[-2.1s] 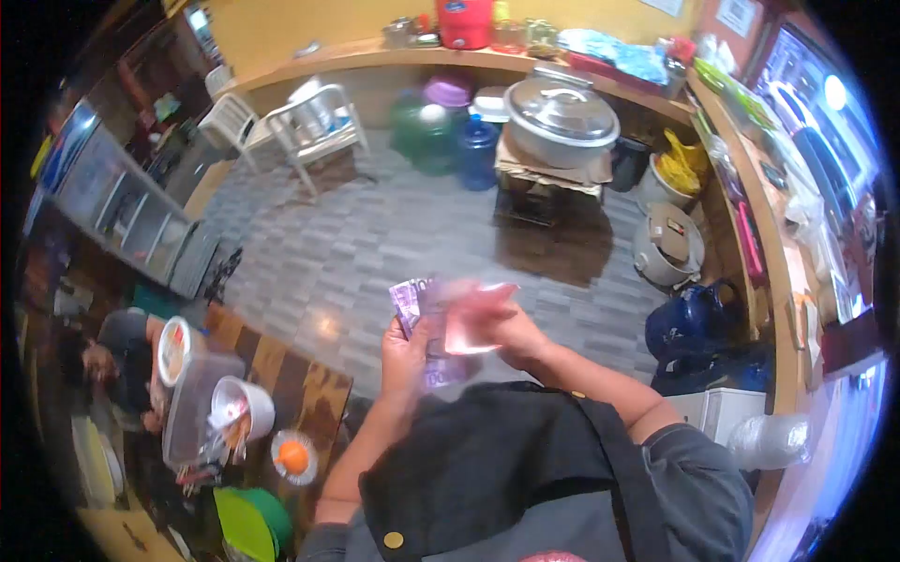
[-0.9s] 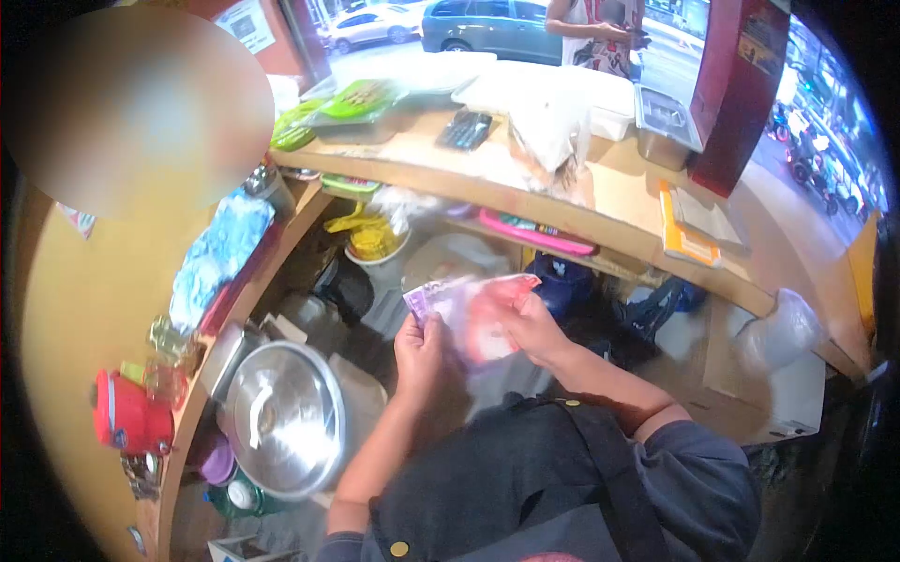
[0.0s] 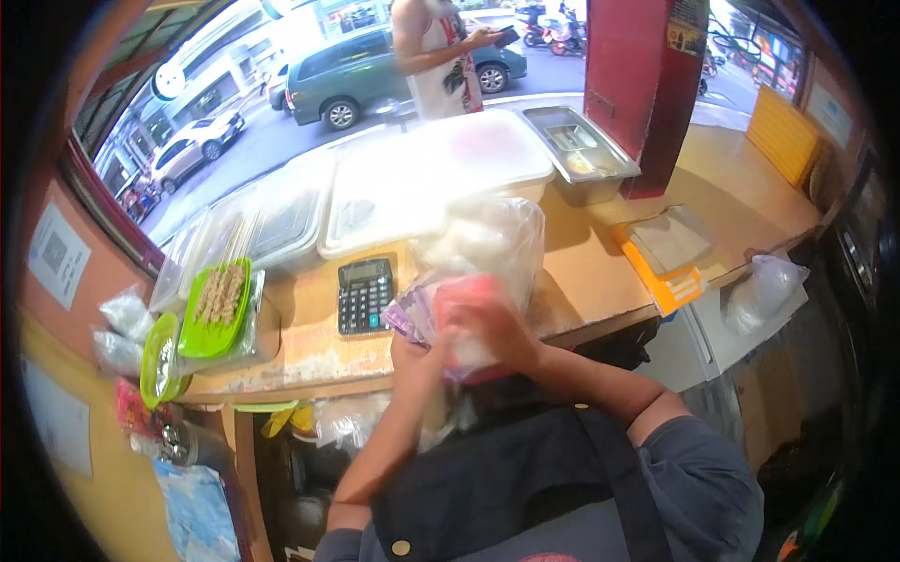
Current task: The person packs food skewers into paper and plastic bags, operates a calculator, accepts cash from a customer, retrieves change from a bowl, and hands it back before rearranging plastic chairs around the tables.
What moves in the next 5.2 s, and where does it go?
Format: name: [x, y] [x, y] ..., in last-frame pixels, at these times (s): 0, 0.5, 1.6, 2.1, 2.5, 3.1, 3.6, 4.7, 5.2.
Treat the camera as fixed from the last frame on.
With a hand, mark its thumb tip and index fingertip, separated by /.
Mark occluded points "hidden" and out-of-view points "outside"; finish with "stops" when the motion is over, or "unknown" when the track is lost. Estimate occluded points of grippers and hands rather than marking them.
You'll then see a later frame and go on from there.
purple and red banknotes: [447, 323] [399, 300] [513, 153] [556, 146] hidden hidden hidden hidden hidden
left hand: [444, 321]/[434, 305] [392, 295]/[396, 282] [510, 372]/[501, 357] [528, 448]/[518, 440] [661, 422]/[661, 418] [794, 504]/[795, 503] [805, 470]/[805, 466] [661, 547]/[649, 541] [715, 532]/[710, 525]
right hand: [455, 318]/[448, 299] [425, 323]/[422, 293] [519, 148]/[524, 142] [576, 205]/[569, 187] [718, 429]/[719, 413] unknown

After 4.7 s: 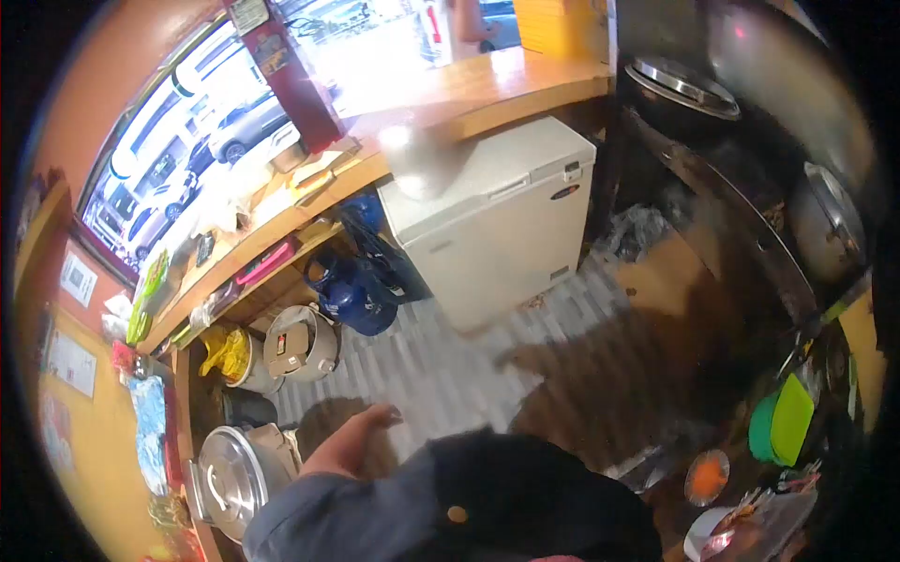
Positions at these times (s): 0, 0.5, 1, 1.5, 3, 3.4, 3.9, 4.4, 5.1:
clear plastic bag of food: [228, 211] [228, 211] [228, 211] [228, 211] [245, 216] [251, 218] [260, 215] [260, 215] hidden
left hand: [405, 423]/[399, 417] [469, 416]/[468, 407] [433, 426]/[430, 418] [296, 320]/[294, 310] [220, 230]/[227, 213] [219, 230]/[220, 214] [189, 223]/[190, 219] [164, 201]/[164, 185] [385, 446]/[389, 453]
right hand: [720, 499]/[723, 503] [728, 508]/[731, 511] [767, 511]/[771, 508] [433, 315]/[435, 306] [228, 213]/[226, 203] [237, 214]/[235, 205] [256, 208]/[258, 205] [285, 264]/[291, 258] [430, 485]/[443, 482]

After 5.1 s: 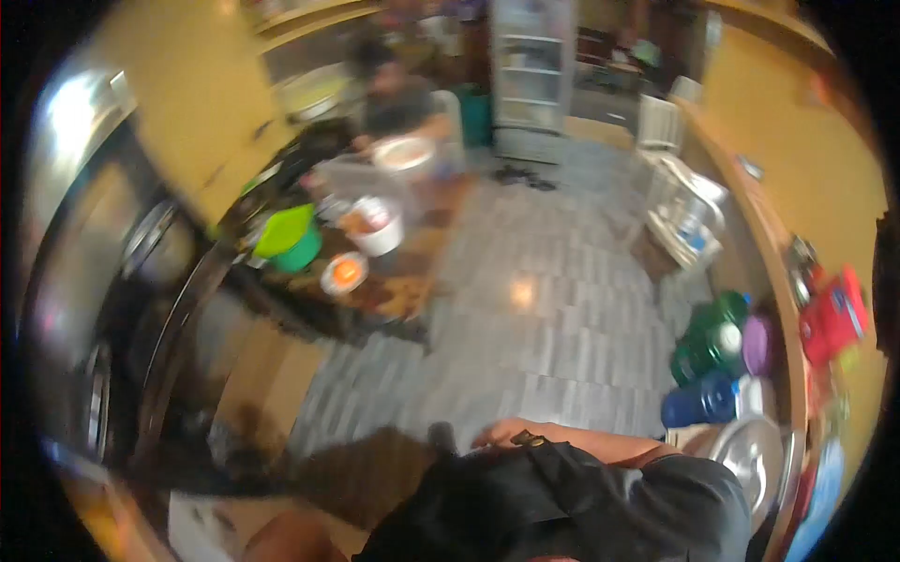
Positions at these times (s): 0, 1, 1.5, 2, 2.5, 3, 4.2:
white slat-back plastic chair: [682, 221] [682, 221] [682, 221] [679, 213] [688, 211] [690, 195] [689, 154]
left hand: [342, 481]/[339, 472] [585, 122]/[586, 123] [619, 103]/[618, 103] [662, 168]/[658, 178] [674, 171]/[673, 176] [666, 138]/[667, 145] [656, 104]/[656, 109]
right hand: [487, 450]/[477, 445] [615, 355]/[616, 366] [659, 254]/[665, 264] [688, 188]/[696, 193] [697, 199]/[696, 202] [690, 181]/[695, 188] [656, 138]/[659, 143]

